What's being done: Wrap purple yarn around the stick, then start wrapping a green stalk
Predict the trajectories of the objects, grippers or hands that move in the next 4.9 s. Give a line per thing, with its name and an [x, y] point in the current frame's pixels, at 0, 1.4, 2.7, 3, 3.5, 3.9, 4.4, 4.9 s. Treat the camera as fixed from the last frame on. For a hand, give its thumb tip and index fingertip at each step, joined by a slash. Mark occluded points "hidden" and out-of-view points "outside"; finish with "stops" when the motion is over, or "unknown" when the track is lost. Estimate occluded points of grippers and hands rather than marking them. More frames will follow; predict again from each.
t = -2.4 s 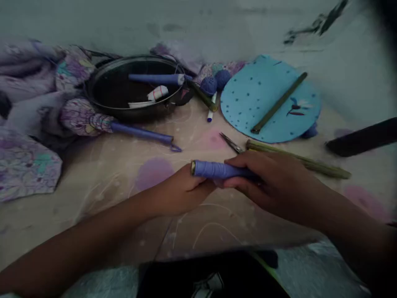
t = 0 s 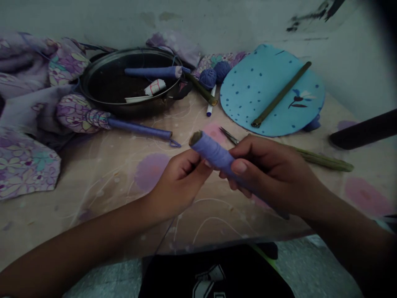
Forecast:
stick wrapped in purple yarn: [245, 178] [255, 166] [268, 188] [257, 200] [246, 176] [267, 190] [262, 169] [253, 198]
purple yarn strand: [205, 164] [217, 168] [214, 180] [214, 182] [212, 185] [211, 188] [220, 173] [207, 185]
left hand: [219, 158]/[218, 176] [220, 173]/[222, 184] [211, 187]/[206, 186] [213, 187]/[211, 191] [200, 179]/[199, 178] [209, 187]/[204, 190] [215, 181]/[211, 181] [205, 179]/[201, 187]
right hand: [230, 164]/[228, 170] [231, 161]/[226, 157] [221, 193]/[225, 195] [234, 207]/[236, 205] [216, 167]/[221, 166] [224, 198]/[226, 197] [235, 139]/[241, 149] [218, 203]/[218, 196]

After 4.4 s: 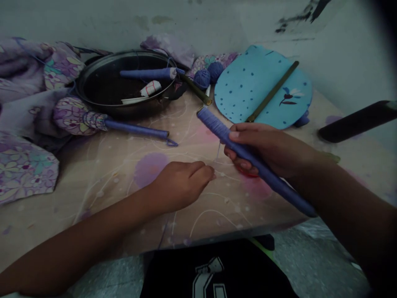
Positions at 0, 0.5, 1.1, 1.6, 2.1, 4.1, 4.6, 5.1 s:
stick wrapped in purple yarn: [253, 161] [247, 191] [262, 163] [263, 185] [249, 176] [329, 92] [289, 125] [282, 132]
purple yarn strand: [215, 168] [203, 179] [216, 174] [214, 186] hidden [200, 151] [188, 172] [185, 141]
left hand: [211, 176]/[207, 176] [201, 174]/[197, 182] [216, 177]/[213, 187] [213, 183]/[208, 190] [211, 176]/[215, 182] [200, 161]/[196, 168] [188, 183]/[182, 184] [184, 144]/[178, 146]
right hand: [227, 135]/[234, 144] [214, 197]/[214, 190] [229, 166]/[229, 159] [219, 196]/[227, 193] [223, 180]/[226, 170] [297, 90]/[313, 63] [262, 119]/[265, 105] [255, 130]/[262, 117]

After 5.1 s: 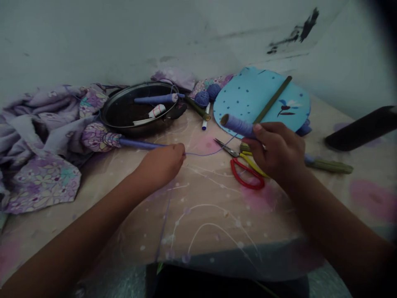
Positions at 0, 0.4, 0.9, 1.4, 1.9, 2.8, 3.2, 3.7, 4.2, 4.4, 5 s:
stick wrapped in purple yarn: [273, 142] [255, 151] [236, 146] [221, 164] [226, 165] [228, 187] [219, 177] [230, 171] [228, 183] [222, 187] [243, 178]
purple yarn strand: [185, 154] [185, 112] [174, 156] [194, 166] [204, 172] [201, 192] [199, 173] [205, 176] [200, 184] [202, 190] [206, 181]
left hand: [184, 156]/[179, 158] [186, 115]/[181, 112] [172, 152]/[168, 150] [199, 165]/[198, 168] [201, 171]/[204, 175] [202, 189]/[196, 193] [198, 172]/[196, 177] [197, 188]/[196, 192] [199, 185]/[198, 189] [201, 187]/[197, 190] [195, 186]/[196, 187]
right hand: [249, 142]/[251, 130] [233, 154]/[237, 147] [209, 151]/[216, 146] [209, 167]/[201, 156] [213, 171]/[207, 162] [210, 199]/[206, 196] [211, 186]/[202, 175] [211, 172]/[209, 166] [210, 194]/[208, 193] [212, 199]/[204, 199] [213, 182]/[214, 182]

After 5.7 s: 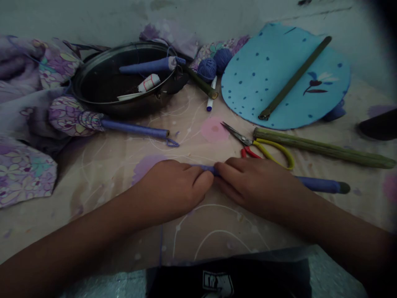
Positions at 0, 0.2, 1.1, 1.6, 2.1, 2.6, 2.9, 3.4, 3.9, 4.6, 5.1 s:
stick wrapped in purple yarn: [261, 177] [249, 189] [243, 168] [244, 188] [240, 160] [244, 188] [239, 174] [246, 183] [247, 156] [242, 180] [238, 174]
purple yarn strand: [213, 174] [211, 196] [216, 179] [210, 186] [211, 171] [207, 183] [207, 182] [206, 180] [215, 171] [208, 177] [210, 172]
left hand: [201, 184]/[198, 184] [211, 193]/[202, 195] [210, 186]/[210, 188] [207, 184]/[201, 191] [209, 177]/[204, 190] [201, 177]/[198, 185] [202, 179]/[204, 185] [197, 178]/[195, 181] [204, 188]/[200, 191] [205, 177]/[206, 187] [208, 193]/[207, 193]
right hand: [221, 179]/[223, 179] [223, 208]/[221, 204] [227, 176]/[223, 164] [222, 198]/[219, 199] [226, 167]/[224, 160] [220, 199]/[220, 200] [229, 184]/[221, 172] [219, 193]/[218, 188] [227, 162]/[227, 152] [226, 193]/[219, 185] [219, 178]/[219, 176]

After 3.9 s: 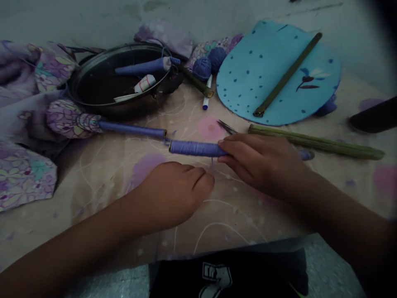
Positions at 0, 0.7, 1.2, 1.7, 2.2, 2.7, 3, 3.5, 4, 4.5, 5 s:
stick wrapped in purple yarn: [242, 151] [237, 175] [235, 170] [238, 152] [230, 183] [234, 162] [237, 183] [234, 162] [233, 170] [238, 179] [243, 160]
purple yarn strand: [212, 167] [205, 173] [208, 169] [210, 165] [209, 181] [213, 171] [209, 182] [209, 169] [191, 158] [192, 172] [193, 164]
left hand: [201, 184]/[198, 188] [202, 173]/[203, 183] [205, 188]/[204, 188] [201, 173]/[203, 176] [207, 177]/[204, 188] [204, 182]/[203, 185] [206, 180]/[204, 187] [203, 173]/[204, 177] [186, 152]/[190, 149] [189, 174]/[188, 162] [184, 178]/[197, 175]
right hand: [223, 158]/[223, 149] [222, 187]/[216, 180] [216, 174]/[216, 172] [225, 161]/[224, 151] [219, 193]/[219, 187] [218, 166]/[220, 160] [217, 196]/[220, 190] [221, 167]/[219, 156] [224, 181]/[225, 176] [232, 196]/[232, 187] [240, 170]/[237, 165]

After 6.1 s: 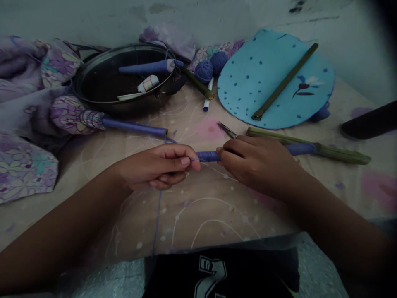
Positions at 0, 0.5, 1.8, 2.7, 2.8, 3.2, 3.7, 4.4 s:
stick wrapped in purple yarn: [248, 153] [240, 165] [229, 171] [227, 182] [225, 175] [235, 162] [228, 158] [238, 160]
purple yarn strand: [191, 164] hidden [201, 169] [201, 174] [206, 172] [208, 170] [210, 168] hidden
left hand: [191, 161]/[194, 171] [211, 175]/[216, 185] [198, 173]/[194, 182] [200, 170]/[196, 179] [203, 175]/[200, 183] [200, 186]/[201, 188] [205, 172]/[202, 173] unknown
right hand: [227, 158]/[224, 159] [217, 167]/[213, 165] [223, 181]/[220, 173] [220, 193]/[224, 190] [221, 188]/[221, 178] [213, 167]/[216, 164] [221, 168]/[220, 157] [228, 174]/[227, 161]

